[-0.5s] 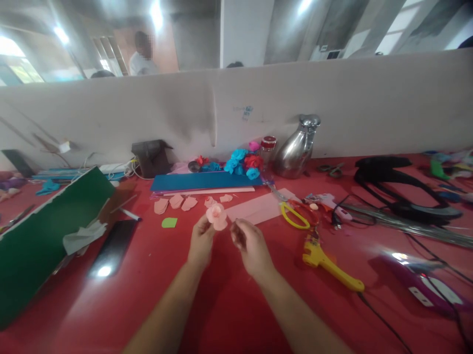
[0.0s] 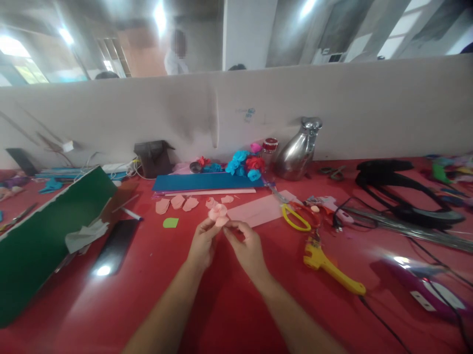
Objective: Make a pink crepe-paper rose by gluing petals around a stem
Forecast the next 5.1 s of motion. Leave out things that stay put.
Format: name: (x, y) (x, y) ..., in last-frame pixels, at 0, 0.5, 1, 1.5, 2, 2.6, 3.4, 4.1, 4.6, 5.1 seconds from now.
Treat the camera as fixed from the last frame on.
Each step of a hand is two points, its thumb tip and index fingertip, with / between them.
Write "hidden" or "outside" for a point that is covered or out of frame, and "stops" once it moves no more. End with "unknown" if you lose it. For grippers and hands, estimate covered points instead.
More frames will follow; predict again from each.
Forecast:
left hand: (223, 223)/(223, 218) (221, 221)/(222, 223) (222, 221)/(224, 222) (225, 223)/(227, 217) (225, 226)/(226, 217) (228, 228)/(229, 225) (231, 228)/(231, 226) (229, 229)/(228, 229) (230, 226)/(229, 232) (225, 221)/(226, 223)
right hand: (226, 228)/(226, 226) (225, 227)/(223, 229) (225, 229)/(222, 228) (226, 229)/(223, 226) (232, 230)/(230, 225) (233, 226)/(233, 229) (233, 226)/(231, 223) (235, 228)/(228, 222) (235, 229)/(229, 221) (241, 224)/(235, 221)

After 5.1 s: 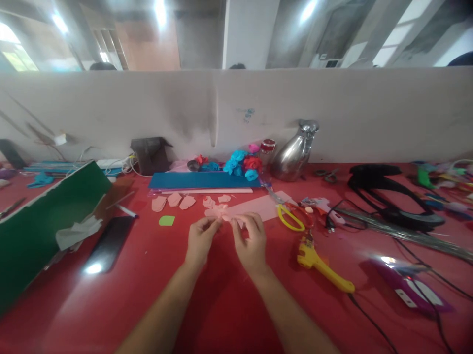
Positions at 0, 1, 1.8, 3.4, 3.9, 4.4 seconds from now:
pink crepe-paper rose: (222, 212) (221, 217) (224, 218) (212, 207) stops
yellow hot glue gun: (319, 265) (319, 265) (319, 265) (319, 265) (301, 254) (280, 243)
left hand: (223, 220)/(224, 222) (220, 223)/(221, 220) (224, 223)/(225, 221) (213, 213)/(213, 216) (212, 215)/(213, 214) (216, 216)/(215, 217)
right hand: (238, 223)/(233, 220) (231, 222)/(230, 228) (236, 216)/(234, 220) (263, 228)/(259, 232) unknown

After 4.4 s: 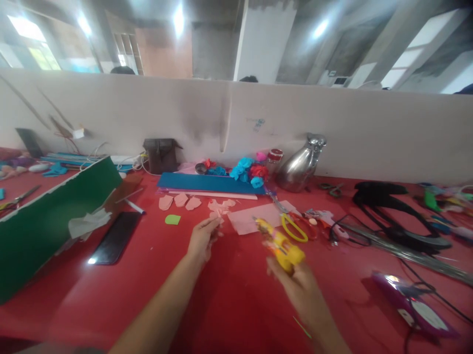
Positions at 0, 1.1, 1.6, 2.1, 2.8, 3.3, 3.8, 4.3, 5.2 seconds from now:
pink crepe-paper rose: (219, 211) (225, 214) (225, 214) (225, 214) (226, 214) (226, 213) (226, 214) (224, 213) (194, 198)
yellow hot glue gun: (284, 250) (250, 241) (252, 242) (252, 242) (250, 242) (251, 242) (252, 243) (266, 251) (313, 274)
left hand: (222, 219)/(220, 219) (226, 223)/(224, 222) (226, 223)/(224, 223) (226, 223)/(225, 222) (226, 223)/(225, 222) (225, 222)/(224, 221) (226, 224)/(226, 223) (225, 221)/(223, 222) (197, 206)/(194, 205)
right hand: (271, 258)/(273, 263) (241, 245)/(245, 256) (241, 246)/(246, 254) (242, 247)/(246, 253) (241, 246)/(245, 249) (242, 247)/(246, 251) (243, 249)/(248, 252) (259, 256)/(265, 255) (222, 217)/(223, 219)

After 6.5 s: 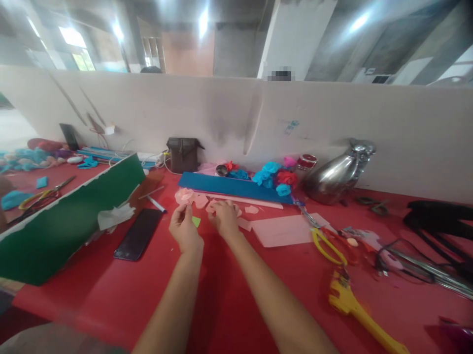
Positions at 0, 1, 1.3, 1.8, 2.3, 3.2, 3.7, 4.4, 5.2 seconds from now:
pink crepe-paper rose: (185, 198) (189, 201) (190, 201) (204, 202) (245, 216) (225, 214) (241, 217) (259, 224) (254, 225)
pink crepe-paper petal: hidden (203, 202) (203, 201) (219, 206) (254, 225) (264, 231) (262, 230) (263, 234) hidden
left hand: (189, 205)/(186, 204) (195, 206)/(191, 205) (198, 207)/(195, 206) (212, 209)/(209, 210) (252, 230)/(247, 224) (244, 228)/(238, 228) (244, 226)/(243, 230) (261, 241)/(262, 243) (256, 234)/(252, 244)
right hand: (212, 212)/(212, 208) (209, 203)/(206, 206) (209, 203)/(206, 204) (227, 205)/(226, 209) (260, 228)/(258, 228) (269, 230)/(268, 231) (265, 233)/(264, 232) (265, 236)/(262, 234) (262, 238)/(272, 239)

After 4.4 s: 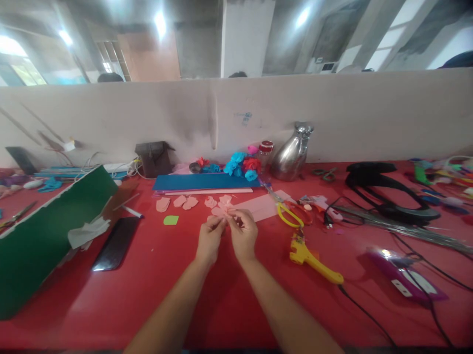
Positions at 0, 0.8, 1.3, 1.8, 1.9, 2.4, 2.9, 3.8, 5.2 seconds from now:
left hand: (228, 220)/(230, 221) (221, 215)/(221, 225) (218, 214)/(219, 220) (219, 217)/(214, 216) (219, 216)/(216, 215) (217, 218)/(220, 216) (217, 219)/(217, 216) (219, 218)/(218, 217) (209, 217)/(213, 212)
right hand: (230, 215)/(228, 214) (227, 217)/(235, 216) (221, 220)/(219, 215) (220, 219)/(219, 216) (222, 218)/(221, 217) (223, 220)/(220, 217) (222, 221)/(218, 215) (222, 222)/(220, 218) (220, 223)/(220, 222)

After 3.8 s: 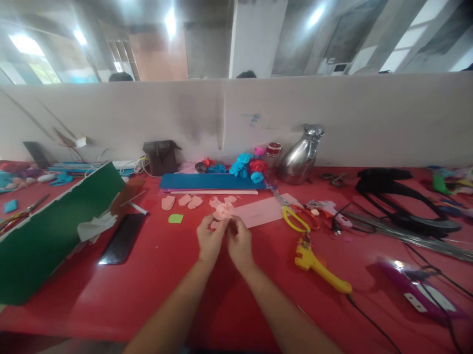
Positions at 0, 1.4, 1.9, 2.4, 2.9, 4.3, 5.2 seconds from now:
yellow hot glue gun: (317, 265) (317, 265) (317, 265) (317, 265) (317, 265) (315, 264) (248, 232)
left hand: (224, 219)/(223, 217) (215, 217)/(219, 213) (206, 215)/(217, 213) (221, 220)/(224, 220) (219, 219)/(221, 219) (219, 215)/(218, 213) (223, 218)/(223, 214)
right hand: (227, 223)/(224, 219) (225, 224)/(225, 223) (223, 224)/(223, 223) (226, 221)/(226, 220) (226, 222)/(225, 221) (325, 273)/(317, 259) (240, 239)/(243, 236)

